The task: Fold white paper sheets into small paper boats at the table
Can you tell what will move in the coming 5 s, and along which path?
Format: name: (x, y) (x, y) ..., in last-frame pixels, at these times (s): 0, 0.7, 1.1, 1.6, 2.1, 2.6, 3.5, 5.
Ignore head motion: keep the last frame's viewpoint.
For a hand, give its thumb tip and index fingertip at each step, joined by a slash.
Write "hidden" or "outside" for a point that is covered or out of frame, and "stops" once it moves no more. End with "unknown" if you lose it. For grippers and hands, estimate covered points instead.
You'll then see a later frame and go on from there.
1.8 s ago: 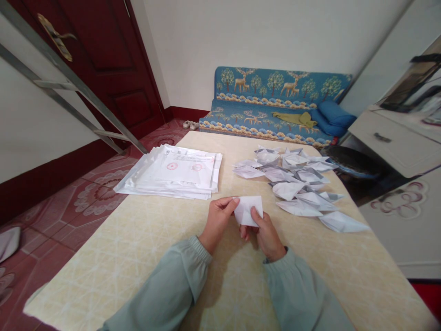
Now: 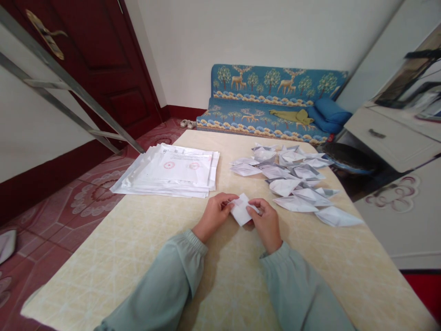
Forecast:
left hand: (235, 205)/(238, 199) (241, 225)/(249, 219) (239, 224)/(247, 213) (244, 224)/(246, 211) (241, 218)/(245, 209) (236, 213)/(242, 214) (234, 207)/(231, 209) (233, 204)/(229, 207)
right hand: (248, 207)/(249, 204) (251, 207)/(245, 205) (254, 215)/(247, 205) (252, 213)/(247, 204) (252, 213)/(246, 204) (247, 214)/(239, 213) (245, 207)/(246, 209) (243, 201)/(245, 201)

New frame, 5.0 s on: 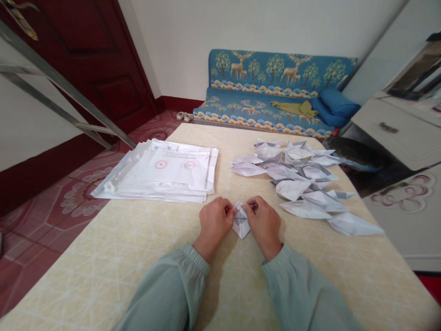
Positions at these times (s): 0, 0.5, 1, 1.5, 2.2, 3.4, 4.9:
folded white paper: (240, 221) (240, 220) (240, 219) (238, 221) (234, 208) (240, 197) (234, 209)
left hand: (234, 209)/(230, 212) (233, 208)/(229, 212) (233, 209)/(231, 205) (237, 210)/(236, 205) (239, 210)/(236, 208) stops

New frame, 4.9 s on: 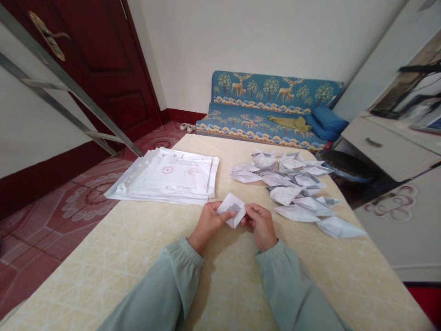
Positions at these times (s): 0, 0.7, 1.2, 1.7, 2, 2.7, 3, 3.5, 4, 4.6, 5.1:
left hand: (237, 212)/(234, 213) (226, 215)/(232, 215) (228, 209)/(226, 210) (226, 205)/(224, 206) (226, 204)/(224, 206) (226, 204)/(224, 206) (226, 204)/(224, 204) (229, 205)/(230, 204) (234, 207)/(233, 200) (237, 211)/(235, 204) (234, 208)/(232, 206)
right hand: (244, 206)/(242, 212) (243, 216)/(236, 216) (237, 210)/(235, 213) (236, 205)/(239, 209) (235, 206)/(239, 208) (236, 205)/(239, 205) (235, 206)/(239, 204) (239, 207)/(240, 211) (237, 208)/(239, 215) (240, 208)/(238, 208) (241, 208)/(239, 208)

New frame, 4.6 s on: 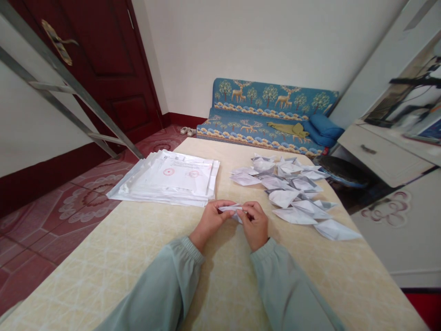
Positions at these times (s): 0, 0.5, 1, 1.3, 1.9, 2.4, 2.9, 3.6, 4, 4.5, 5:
left hand: (237, 213)/(235, 206) (234, 210)/(232, 208) (229, 206)/(230, 207) (229, 206)/(232, 209) (232, 212)/(234, 213) stops

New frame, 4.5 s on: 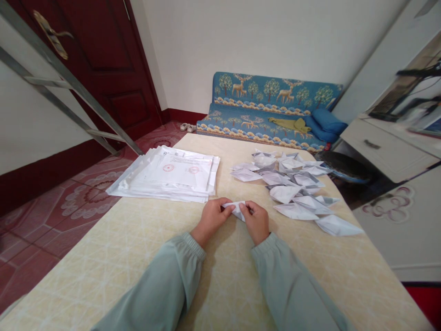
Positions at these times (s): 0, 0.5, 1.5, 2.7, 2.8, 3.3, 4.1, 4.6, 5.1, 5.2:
left hand: (233, 207)/(233, 208) (233, 207)/(233, 208) (233, 207)/(234, 208) (233, 207)/(234, 208) (233, 207)/(234, 208) (232, 207)/(233, 208) (232, 207)/(233, 208) (231, 201)/(231, 210) (243, 214)/(236, 220) (240, 209)/(234, 216)

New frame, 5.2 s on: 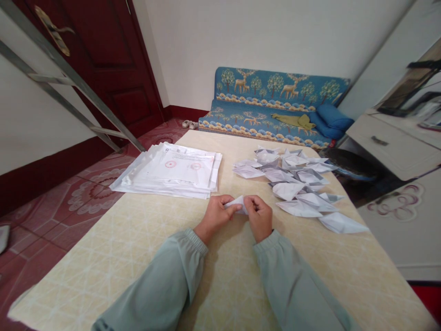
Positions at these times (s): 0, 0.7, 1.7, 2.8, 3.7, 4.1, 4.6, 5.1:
folded white paper: (238, 204) (233, 199) (239, 196) (227, 199) (244, 209) (242, 205) (237, 202) (238, 207)
left hand: (242, 205)/(236, 212) (238, 200)/(235, 205) (235, 195)/(235, 190) (229, 202)/(232, 192) (241, 211)/(248, 204) (244, 211)/(237, 211) (239, 202)/(236, 190) (238, 201)/(242, 202)
right hand: (245, 199)/(244, 204) (242, 201)/(238, 203) (251, 195)/(247, 211) (230, 204)/(233, 206) (246, 203)/(249, 213) (248, 199)/(248, 210) (241, 201)/(242, 205) (243, 201)/(243, 198)

